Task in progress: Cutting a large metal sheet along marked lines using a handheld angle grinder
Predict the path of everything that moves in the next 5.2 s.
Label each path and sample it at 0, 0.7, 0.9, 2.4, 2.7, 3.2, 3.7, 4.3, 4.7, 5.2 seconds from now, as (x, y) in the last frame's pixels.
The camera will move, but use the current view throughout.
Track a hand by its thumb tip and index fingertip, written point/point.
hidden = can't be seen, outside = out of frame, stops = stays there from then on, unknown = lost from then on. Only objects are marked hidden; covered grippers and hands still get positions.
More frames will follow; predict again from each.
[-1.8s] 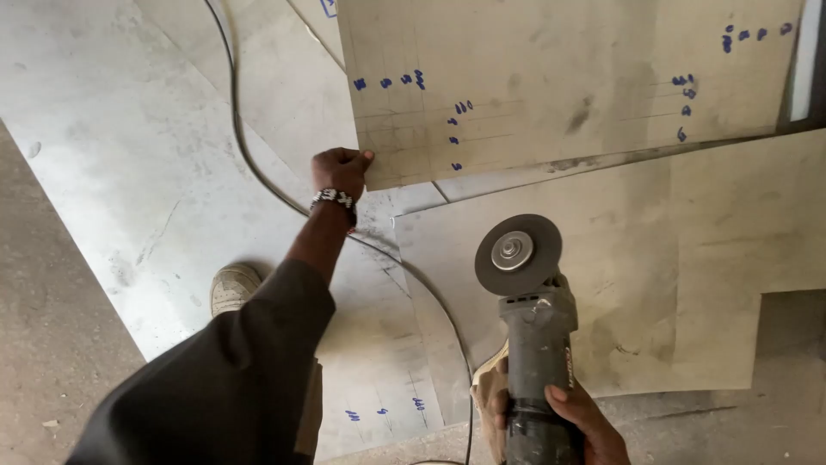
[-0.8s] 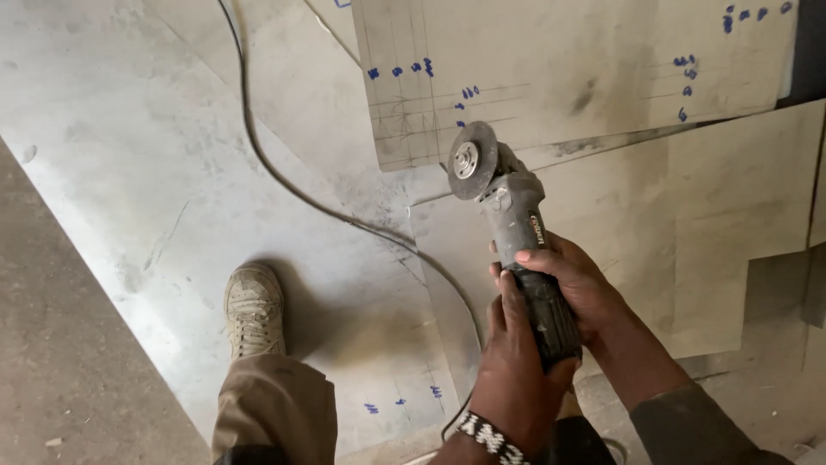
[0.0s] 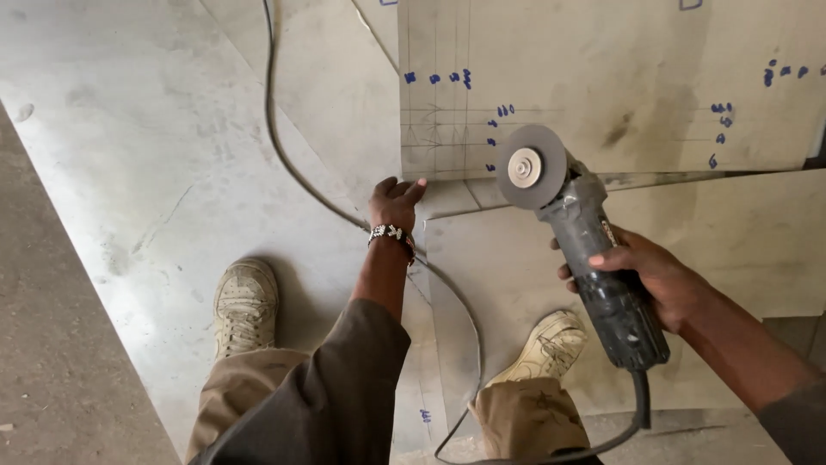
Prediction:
corded angle grinder: (587, 245) (551, 271) (491, 228) (479, 206) (478, 207) (470, 204) (462, 200) (465, 204) (467, 212) (469, 211)
large metal sheet with blue markings: (610, 84) (570, 45) (539, 50) (515, 92) (515, 93) (518, 85) (519, 82) (519, 87) (523, 86) (523, 80)
left hand: (423, 181)/(396, 181) (353, 132)/(347, 144) (350, 141)/(344, 143) stops
right hand: (592, 264)/(559, 245) (524, 274)/(518, 209) (461, 245)/(474, 174) (451, 214)/(472, 155) (447, 213)/(471, 153) (432, 213)/(460, 145) (423, 213)/(453, 139) (445, 217)/(445, 159) (442, 227)/(464, 152) (434, 221)/(459, 148)

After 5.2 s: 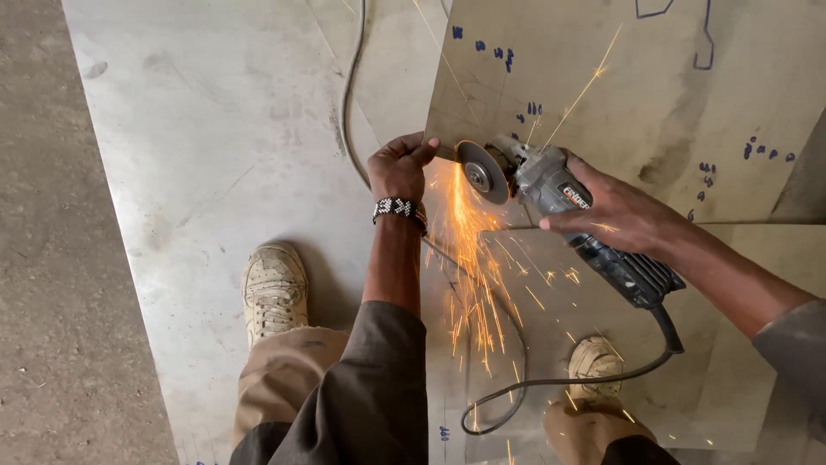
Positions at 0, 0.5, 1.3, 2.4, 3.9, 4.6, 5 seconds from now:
corded angle grinder: (573, 213) (573, 210) (547, 138) (590, 139) (550, 131) (549, 129) (546, 125)
large metal sheet with blue markings: (626, 97) (626, 100) (624, 68) (632, 55) (620, 65) (623, 63) (627, 56)
left hand: (440, 139)/(435, 138) (439, 139)/(433, 136) (426, 144)/(421, 129) stops
right hand: (544, 218)/(562, 152) (541, 219)/(558, 147) (517, 150)/(514, 117) (567, 131)/(557, 138) (520, 136)/(508, 72) (515, 137)/(522, 61) (510, 129)/(527, 58)

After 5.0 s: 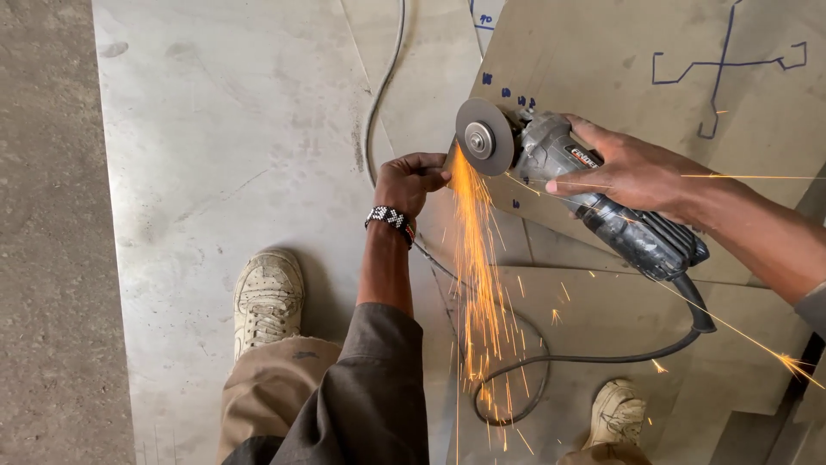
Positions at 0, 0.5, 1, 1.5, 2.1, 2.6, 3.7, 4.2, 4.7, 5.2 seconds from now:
corded angle grinder: (581, 185) (579, 171) (573, 167) (572, 170) (575, 171) (580, 180) (601, 343) (592, 338) (593, 334) (594, 327)
large metal sheet with blue markings: (656, 127) (663, 113) (660, 111) (664, 105) (671, 103) (673, 102) (648, 209) (644, 208) (647, 200) (652, 191)
left hand: (449, 177)/(444, 162) (447, 179)/(445, 164) (446, 179)/(444, 161) (446, 182)/(446, 166) (451, 179)/(446, 164) (454, 180)/(446, 165) (476, 269)/(475, 250) stops
right hand: (550, 185)/(567, 116) (545, 176)/(572, 107) (535, 171)/(550, 97) (538, 178)/(555, 104) (536, 185)/(567, 114) (544, 184)/(573, 113) (572, 343)/(591, 289) (571, 331)/(589, 278) (561, 328)/(587, 276) (569, 319)/(589, 272)

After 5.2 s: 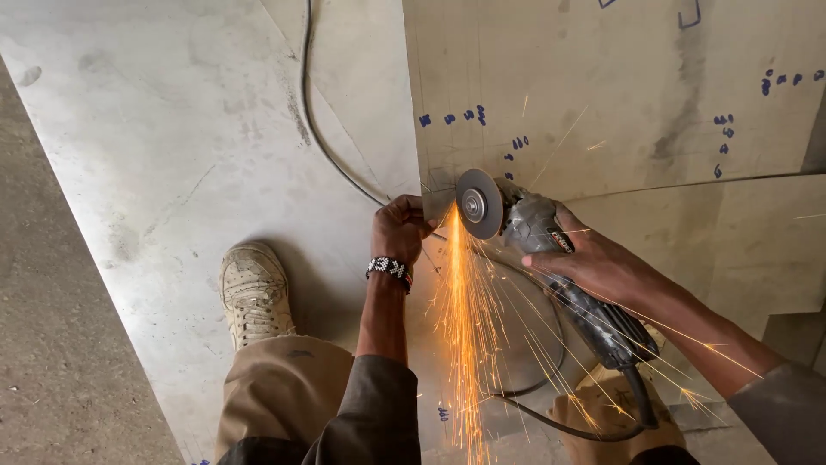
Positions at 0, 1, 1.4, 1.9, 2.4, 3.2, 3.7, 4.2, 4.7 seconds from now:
corded angle grinder: (555, 261) (549, 283) (550, 283) (550, 275) (549, 267) (543, 262) (545, 269) (568, 279) (572, 390)
large metal sheet with blue markings: (613, 97) (614, 94) (613, 98) (619, 91) (618, 97) (610, 111) (612, 110) (622, 114) (528, 158)
left hand: (441, 227)/(437, 208) (441, 225)/(437, 208) (440, 224)/(434, 209) (441, 224)/(436, 206) (441, 224)/(437, 207) (442, 221)/(438, 206) (441, 220)/(435, 205) (439, 216)/(419, 192) (403, 198)/(377, 177)
right hand: (521, 258)/(548, 203) (513, 293)/(538, 252) (510, 291)/(546, 223) (508, 283)/(531, 213) (512, 266)/(541, 206) (508, 264)/(540, 199) (520, 272)/(555, 212) (545, 273)/(581, 219) (558, 378)/(578, 335)

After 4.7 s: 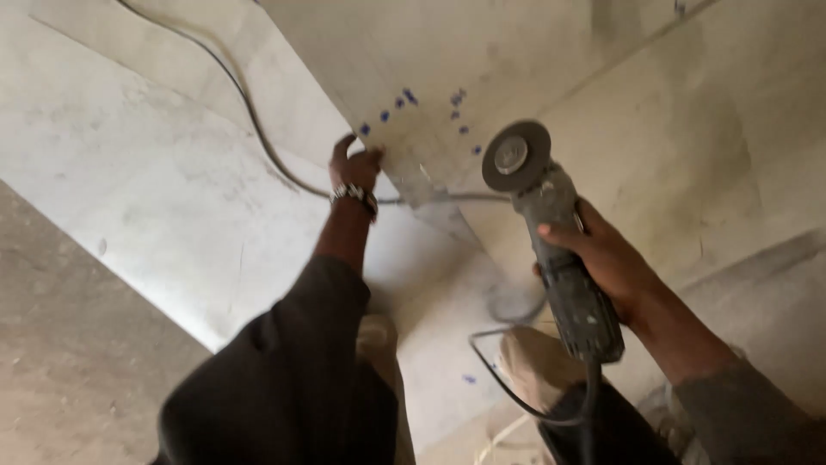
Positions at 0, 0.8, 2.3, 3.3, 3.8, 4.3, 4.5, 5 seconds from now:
corded angle grinder: (555, 239) (535, 417) (491, 398) (478, 396) (485, 391) (487, 384) stops
large metal sheet with blue markings: (478, 65) (328, 162) (319, 146) (311, 123) (310, 123) stops
left hand: (381, 147)/(354, 138) (423, 276)/(411, 281) (429, 257)/(428, 256) (423, 257)/(428, 258) (427, 259)/(426, 255) stops
right hand: (532, 229)/(554, 196) (508, 420)/(559, 357) (468, 392)/(500, 364) (441, 380)/(505, 341) (462, 376)/(514, 346) (460, 373)/(498, 342) (463, 365)/(479, 357) (456, 365)/(501, 328)

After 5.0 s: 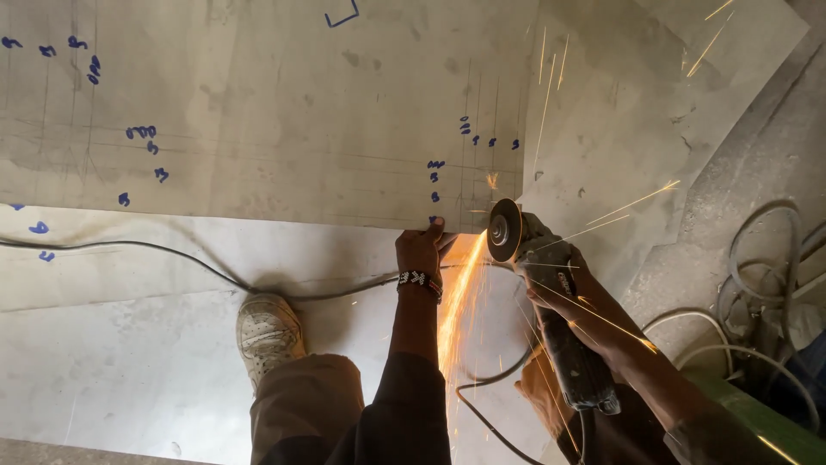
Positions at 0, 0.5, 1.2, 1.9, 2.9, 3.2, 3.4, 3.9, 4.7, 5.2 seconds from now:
corded angle grinder: (555, 297) (553, 290) (556, 292) (562, 300) (442, 343) (441, 342) (445, 339) (449, 338) (435, 324) (423, 315)
large metal sheet with blue markings: (274, 114) (270, 110) (274, 113) (249, 127) (297, 169) (296, 168) (292, 175) (297, 167) (300, 157) (297, 154)
left hand: (443, 219)/(440, 222) (441, 220)/(439, 222) (443, 221)/(441, 221) (424, 247)/(408, 232) (299, 261)/(309, 270) (299, 263)/(310, 272) (297, 260)/(309, 273) (300, 263)/(313, 274) stops
right hand: (520, 289)/(547, 243) (519, 290)/(570, 239) (505, 282)/(556, 237) (520, 301)/(561, 233) (416, 355)/(437, 278) (414, 352)/(434, 278) (414, 347)/(436, 272) (414, 345)/(439, 276) (392, 333)/(421, 263) (389, 326)/(423, 253)

